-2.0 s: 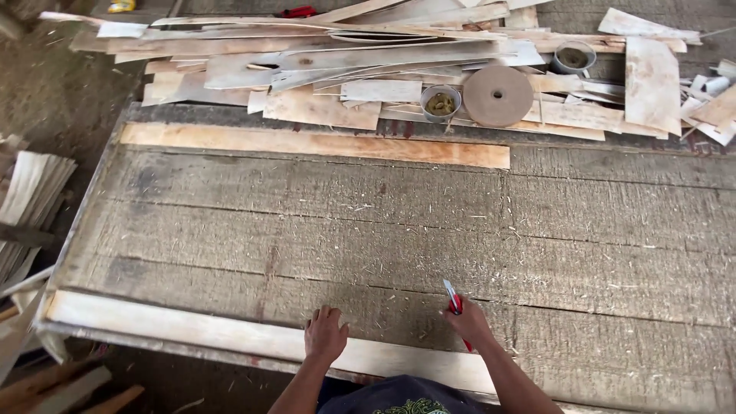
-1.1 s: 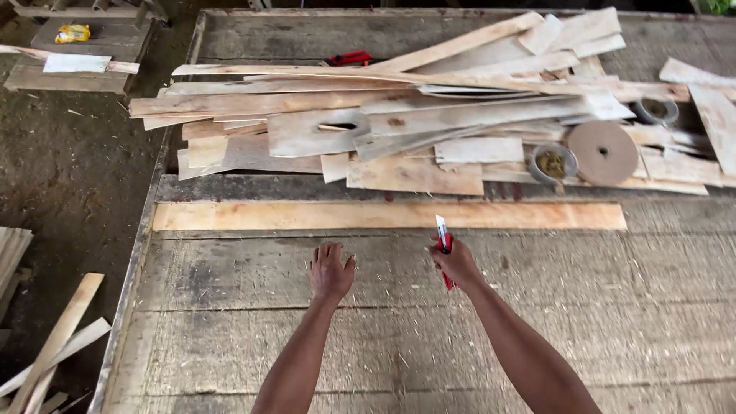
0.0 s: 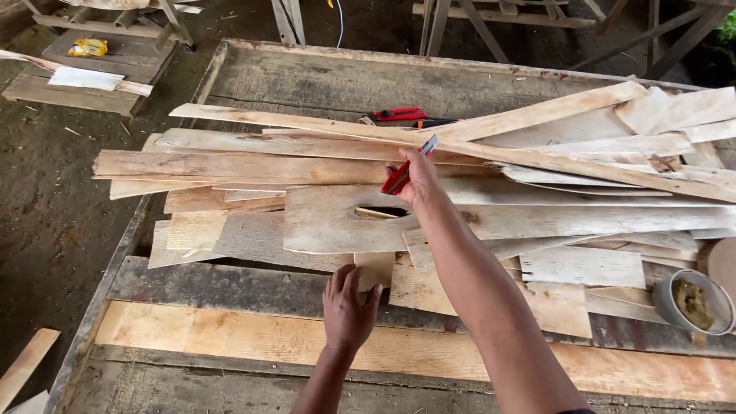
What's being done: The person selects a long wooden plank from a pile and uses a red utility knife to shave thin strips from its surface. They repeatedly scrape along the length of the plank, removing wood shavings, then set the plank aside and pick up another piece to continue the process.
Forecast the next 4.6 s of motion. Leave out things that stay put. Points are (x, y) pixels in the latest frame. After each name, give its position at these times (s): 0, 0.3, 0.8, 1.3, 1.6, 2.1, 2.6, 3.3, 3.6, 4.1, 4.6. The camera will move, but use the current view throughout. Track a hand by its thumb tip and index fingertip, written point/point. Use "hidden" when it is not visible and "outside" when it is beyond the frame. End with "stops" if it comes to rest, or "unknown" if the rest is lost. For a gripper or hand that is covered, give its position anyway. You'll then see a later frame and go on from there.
red utility knife: (405, 170) (414, 174) (426, 311) outside outside outside outside outside outside outside outside
long wooden plank with dark knot: (293, 170) (296, 170) (308, 329) outside outside outside outside outside outside outside outside
left hand: (376, 289)/(364, 270) (372, 290)/(359, 271) (361, 354)/(353, 326) outside outside outside outside outside outside outside outside
right hand: (398, 152)/(404, 156) (403, 160)/(410, 157) (402, 289)/(418, 292) outside outside outside outside outside outside outside outside

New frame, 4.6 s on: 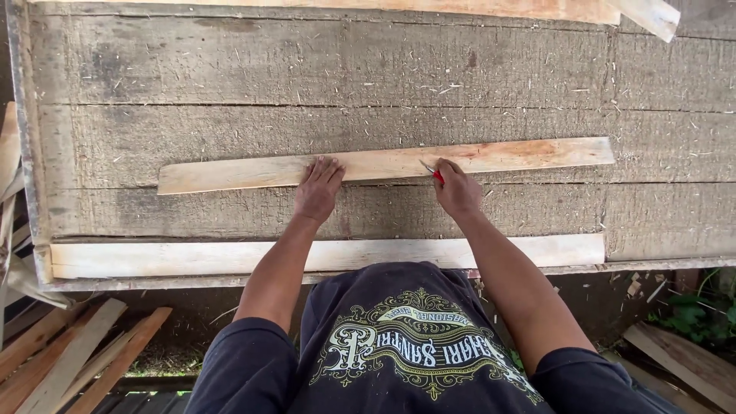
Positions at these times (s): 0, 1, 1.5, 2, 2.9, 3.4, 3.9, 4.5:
red utility knife: (437, 175) (447, 175) (449, 199) (508, 215) (544, 233) (544, 189) (557, 165) (621, 74)
long wooden plank with dark knot: (386, 164) (389, 148) (421, 173) (464, 207) (512, 209) (555, 156) (557, 145) (548, 124)
left hand: (336, 181)/(343, 166) (333, 173)/(327, 143) (372, 174)/(363, 170) (428, 218)/(413, 232) (456, 229)/(441, 224) (527, 163)/(523, 166) (531, 152)/(533, 141) (534, 127)/(541, 115)
right hand: (436, 178)/(437, 166) (431, 167)/(444, 160) (442, 179)/(445, 183) (499, 199)/(501, 195) (546, 215)/(542, 204) (558, 162)/(555, 154) (581, 125)/(576, 137) (569, 83)/(633, 44)

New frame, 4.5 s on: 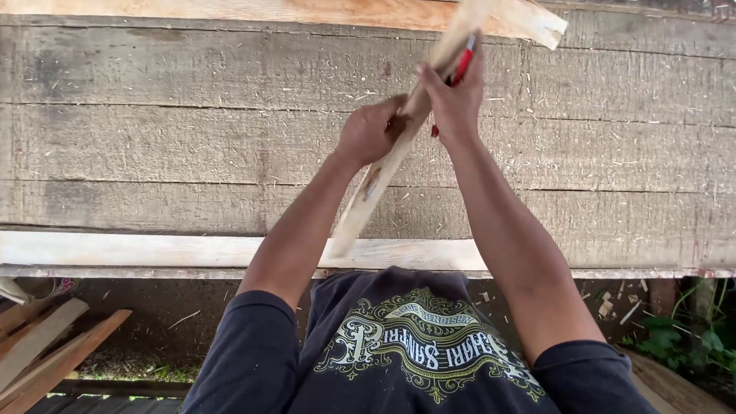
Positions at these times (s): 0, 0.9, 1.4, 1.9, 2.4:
red utility knife: (462, 64) (425, 168) (449, 195) (509, 187) (580, 178)
long wooden plank with dark knot: (412, 115) (300, 168) (324, 183) (369, 180) (421, 144)
left hand: (402, 118)/(410, 108) (324, 174)/(321, 173) (361, 205)/(353, 168) (373, 194)/(383, 163) (423, 163)/(435, 131)
right hand: (412, 72)/(475, 38) (429, 184)/(423, 150) (449, 213)/(448, 179) (513, 204)/(519, 174) (571, 186)/(586, 162)

